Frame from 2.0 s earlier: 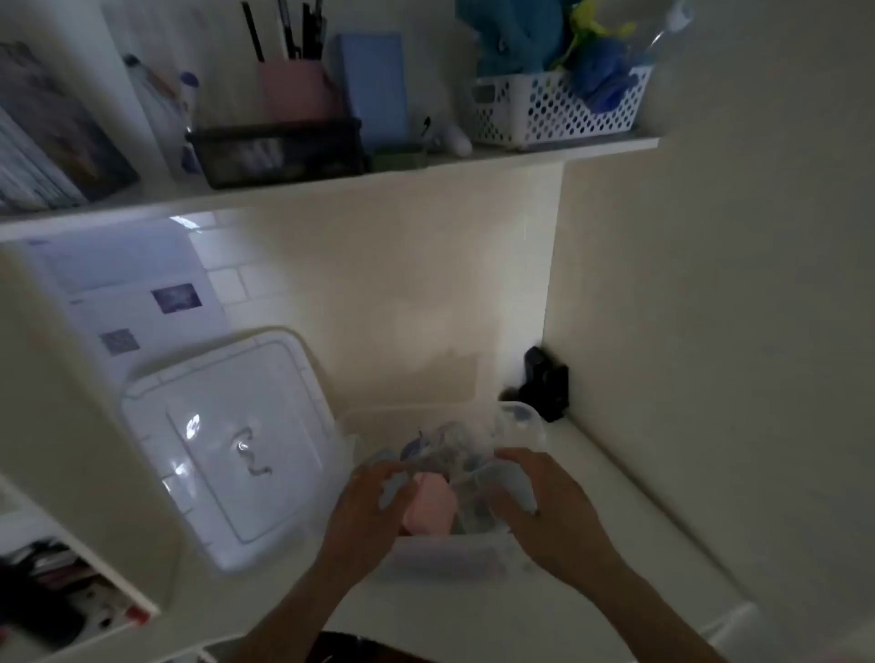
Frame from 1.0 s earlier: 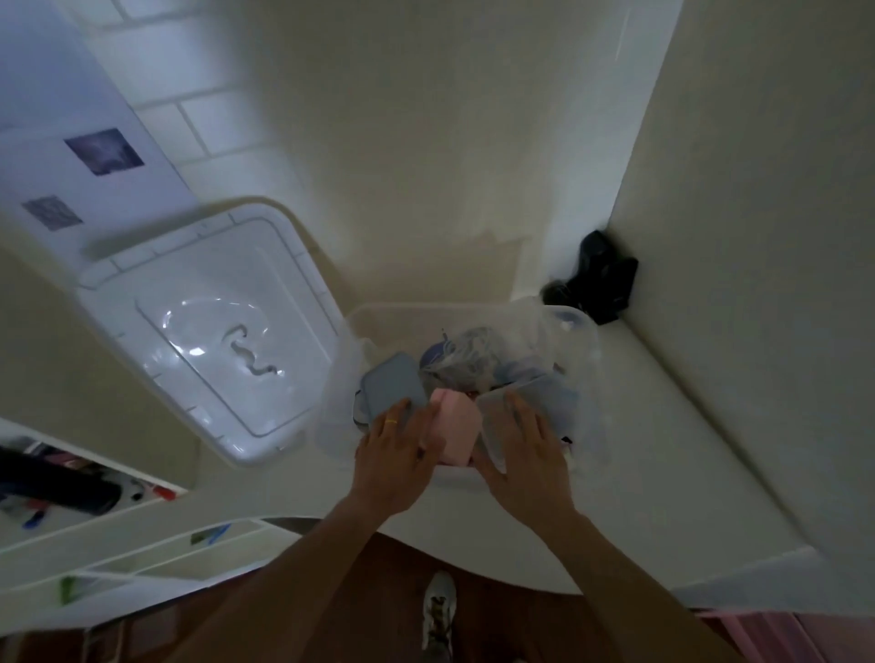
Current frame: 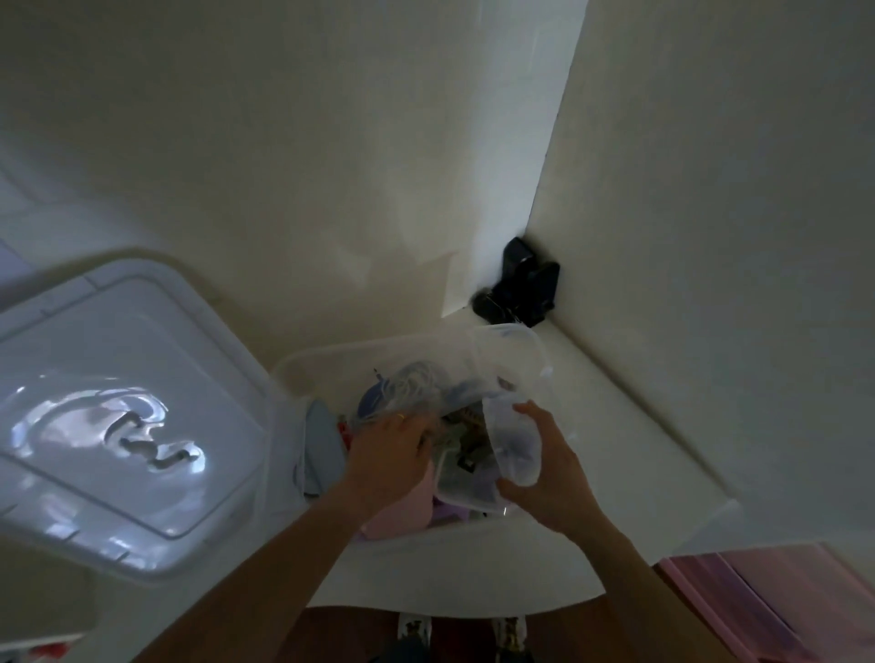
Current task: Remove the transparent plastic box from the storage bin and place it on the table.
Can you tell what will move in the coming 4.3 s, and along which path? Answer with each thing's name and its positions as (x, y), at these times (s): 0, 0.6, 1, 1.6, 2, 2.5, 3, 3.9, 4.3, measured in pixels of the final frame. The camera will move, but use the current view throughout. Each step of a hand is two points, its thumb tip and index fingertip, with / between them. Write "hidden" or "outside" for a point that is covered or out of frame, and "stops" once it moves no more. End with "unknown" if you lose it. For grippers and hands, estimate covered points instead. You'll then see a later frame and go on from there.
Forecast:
clear plastic box with a black hair clip: (485, 454) (496, 453) (493, 455) (618, 434) (674, 444) (647, 441) (632, 417) (571, 347) (571, 347)
long clear box with blue item and white cable: (407, 391) (407, 391) (407, 391) (407, 391) (407, 391) (407, 391) (407, 391) (407, 391) (431, 387)
left hand: (424, 441)/(429, 440) (477, 463)/(475, 419) (479, 445)/(475, 419) (621, 380)/(625, 348) (675, 374)/(656, 372) (643, 434)/(599, 382) (651, 409)/(598, 373) (536, 338)/(537, 323) (413, 397)/(403, 372)
right hand: (491, 474)/(516, 409) (507, 466)/(527, 400) (507, 455)/(516, 412) (689, 446)/(700, 396) (720, 470)/(719, 452) (669, 466)/(683, 472) (655, 449)/(659, 446) (578, 333)/(579, 326) (444, 365)/(487, 343)

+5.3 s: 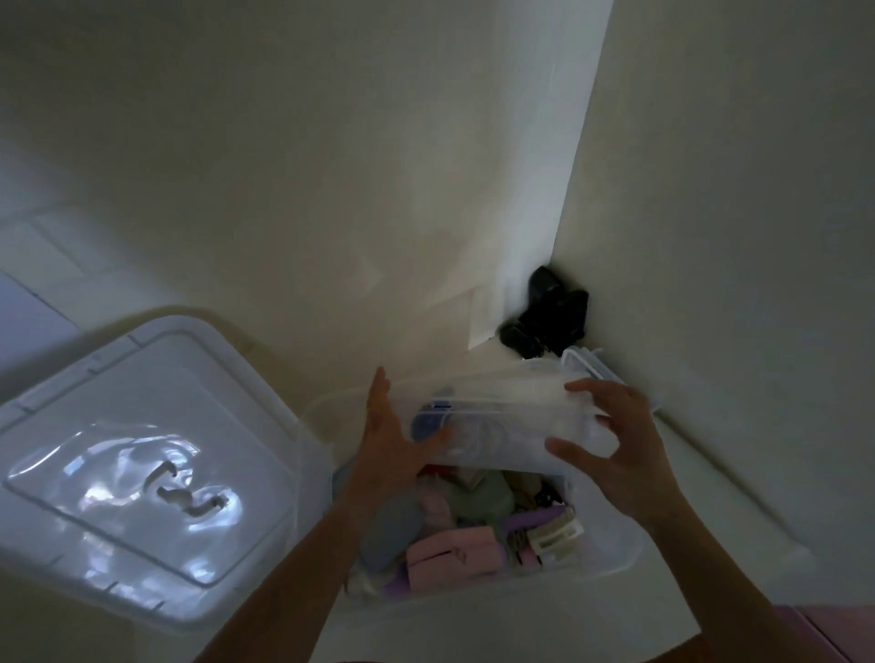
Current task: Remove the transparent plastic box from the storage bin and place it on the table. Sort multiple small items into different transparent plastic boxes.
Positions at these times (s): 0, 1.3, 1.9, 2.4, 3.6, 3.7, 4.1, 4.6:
long clear box with blue item and white cable: (492, 428) (699, 511) (727, 499) (710, 476) stops
small round clear container: hidden (404, 487) (404, 487) (404, 487) (404, 487) (404, 487) (404, 487) (392, 448)
box with a grey-blue lid: (387, 530) (387, 530) (387, 530) hidden (354, 509) (353, 513) (359, 527) (358, 522)
pink square box: (454, 558) (454, 558) (454, 558) (454, 558) (427, 522) (427, 522) (411, 524) (420, 516)
left hand: (458, 428)/(392, 366) (683, 459)/(698, 428) (695, 449)/(701, 398) (406, 493)/(390, 461) (307, 487)/(323, 471) (309, 487)/(327, 472) (330, 490)/(346, 488) (397, 431)/(360, 431)
right hand: (549, 446)/(567, 393) (779, 584)/(826, 564) (716, 467)/(739, 441) (563, 466)/(558, 425) (427, 544)/(421, 465) (423, 542)/(422, 470) (415, 535)/(414, 483) (426, 511)/(435, 476)

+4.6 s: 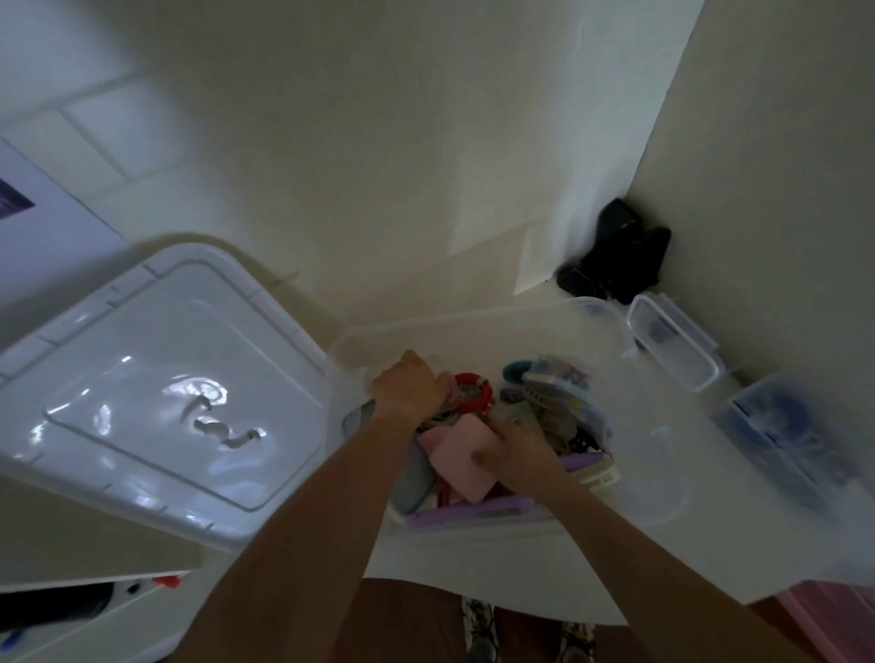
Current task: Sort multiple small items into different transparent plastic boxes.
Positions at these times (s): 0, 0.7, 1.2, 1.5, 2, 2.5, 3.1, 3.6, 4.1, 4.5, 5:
small round clear container: (437, 387) (574, 378) (760, 415) (674, 426) stops
box with a grey-blue lid: (407, 476) (407, 476) (407, 476) (407, 476) (407, 476) (417, 456) (411, 432) (451, 374) (519, 301) (574, 229) (557, 296)
pink square box: (466, 457) (492, 449) (492, 449) (492, 449) (492, 449) (476, 447) (485, 431) stops
left hand: (446, 370)/(407, 367) (553, 403)/(579, 345) (712, 433)/(714, 383) (691, 440)/(667, 389) (612, 434)/(588, 408) (382, 482)/(400, 443) (390, 461)/(395, 422) (377, 445)/(343, 430) (503, 367)/(462, 358) (535, 249)/(532, 240) (542, 292)/(534, 301)
right hand: (472, 453)/(483, 419) (618, 377)/(619, 353) (792, 437)/(785, 427) (687, 436)/(696, 454) (696, 389)/(709, 382) (496, 480)/(473, 413) (441, 448)/(434, 433) (474, 394)/(480, 390) (526, 332)/(544, 319) (589, 245)/(592, 236) (571, 308)/(576, 303)

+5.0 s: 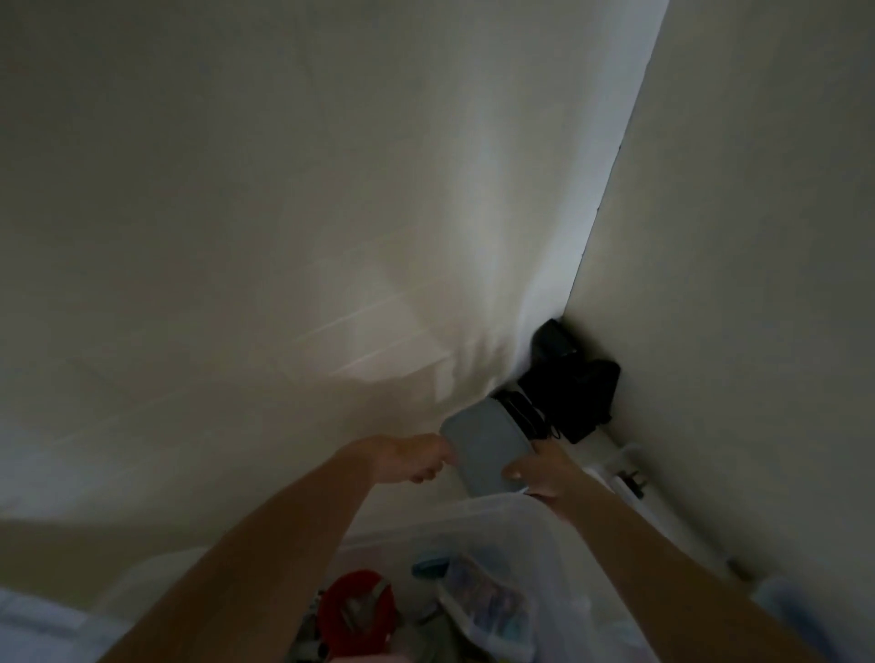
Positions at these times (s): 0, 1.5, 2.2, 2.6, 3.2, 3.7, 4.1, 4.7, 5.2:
box with a grey-blue lid: (487, 446) (482, 416) stops
small clear box of colorful clips: (488, 604) outside outside outside stops
clear zip bag with a pink comb: (510, 652) (510, 652) (510, 652) (510, 652) (488, 652) outside outside outside outside
left hand: (459, 458)/(453, 463) outside outside outside outside outside outside outside outside
right hand: (501, 476)/(511, 459) outside outside outside outside outside outside outside outside

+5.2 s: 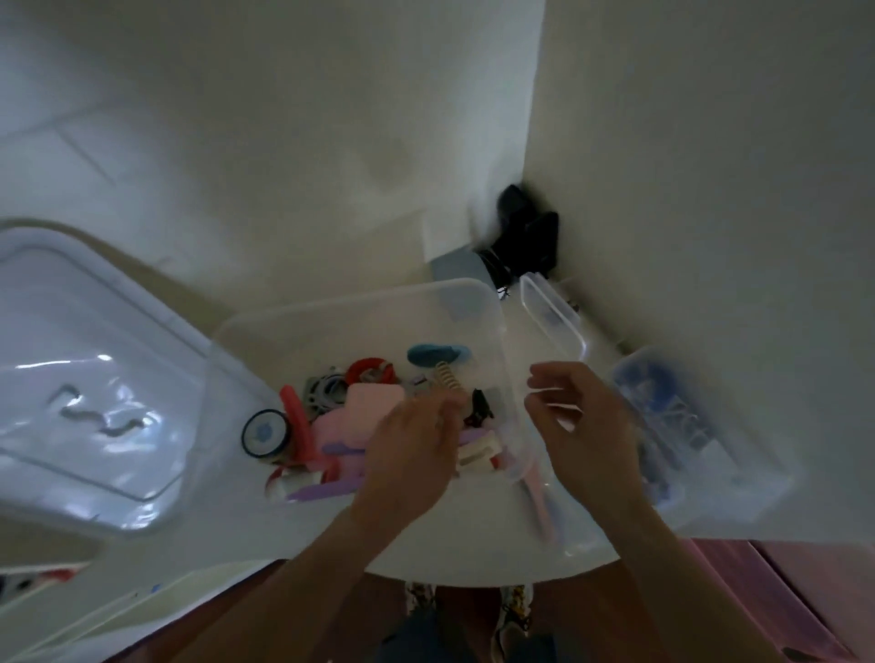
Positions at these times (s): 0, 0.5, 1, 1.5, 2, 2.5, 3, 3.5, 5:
pink square box: (373, 409) (361, 414) (365, 390) (373, 394) (450, 239) (453, 268) stops
red-handled lint roller: (301, 448) (301, 448) (301, 448) (301, 448) (301, 448) (301, 448) (301, 448) (288, 442) (156, 432)
purple lint roller: (328, 488) (328, 488) (328, 488) (328, 488) (328, 488) (328, 488) (328, 488) (328, 488) (368, 476)
dark purple comb: (344, 448) (344, 448) (344, 448) (344, 448) (344, 448) (344, 448) (344, 448) (344, 448) (434, 405)
left hand: (452, 412)/(461, 399) (337, 436)/(328, 389) (350, 393)/(340, 369) (344, 381)/(352, 393) (390, 257)/(390, 247) (383, 269)/(384, 276) (285, 362)/(295, 339) (264, 454)/(272, 375) (357, 474)/(348, 475)
right hand: (530, 399)/(533, 375) (368, 451)/(357, 381) (356, 415)/(350, 364) (382, 371)/(383, 381) (432, 264)/(472, 226) (446, 278)/(486, 253) (354, 376)/(357, 364) (295, 403)/(307, 407) (436, 407)/(427, 391)

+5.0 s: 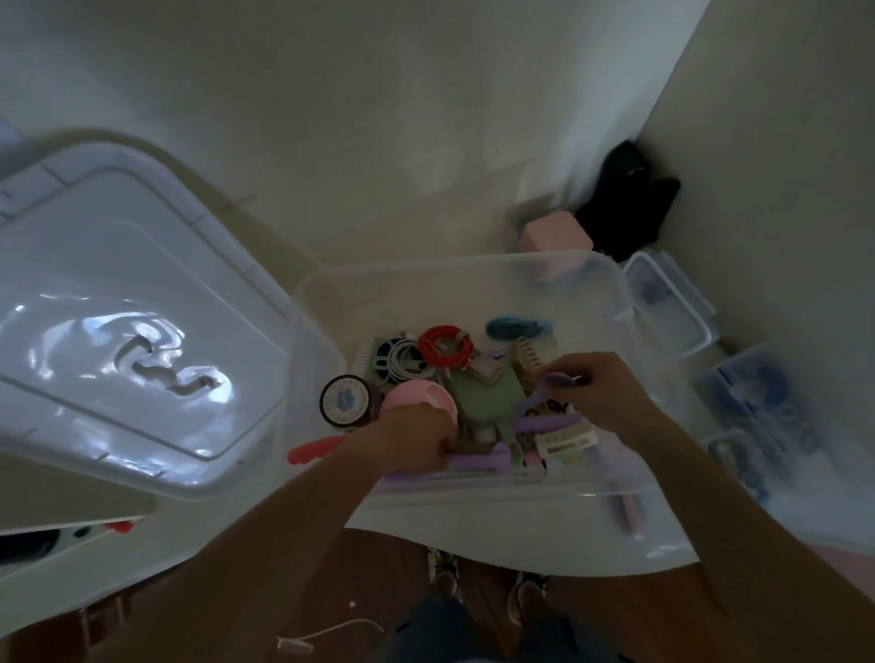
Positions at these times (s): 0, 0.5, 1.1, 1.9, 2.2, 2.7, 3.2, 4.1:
purple lint roller: (465, 462) (424, 364) (472, 392) (501, 355) (500, 344) stops
dark purple comb: (541, 392) (578, 372) (564, 361) (551, 400) (552, 383) (520, 424) (529, 427) hidden
cream rectangular hair claw clip: (566, 440) (566, 440) (566, 440) (552, 432) (529, 413) (471, 383) (471, 381) (461, 363)
beige toothed hair claw clip: (529, 357) (529, 357) (529, 357) (529, 357) (529, 357) (529, 357) (541, 349) (490, 385)
left hand: (452, 459)/(437, 457) (397, 377)/(399, 364) (449, 393)/(436, 382) (494, 417)/(484, 421) (531, 372)/(542, 398) (473, 365)/(474, 374) (473, 366)/(478, 363) (481, 365)/(482, 368)
right hand: (547, 395)/(537, 377) (573, 367)/(567, 377) (561, 385)/(564, 363) (546, 426)/(562, 413) (521, 409)/(531, 399) (544, 433)/(530, 418) (527, 366)/(539, 360) (468, 394)/(489, 368)

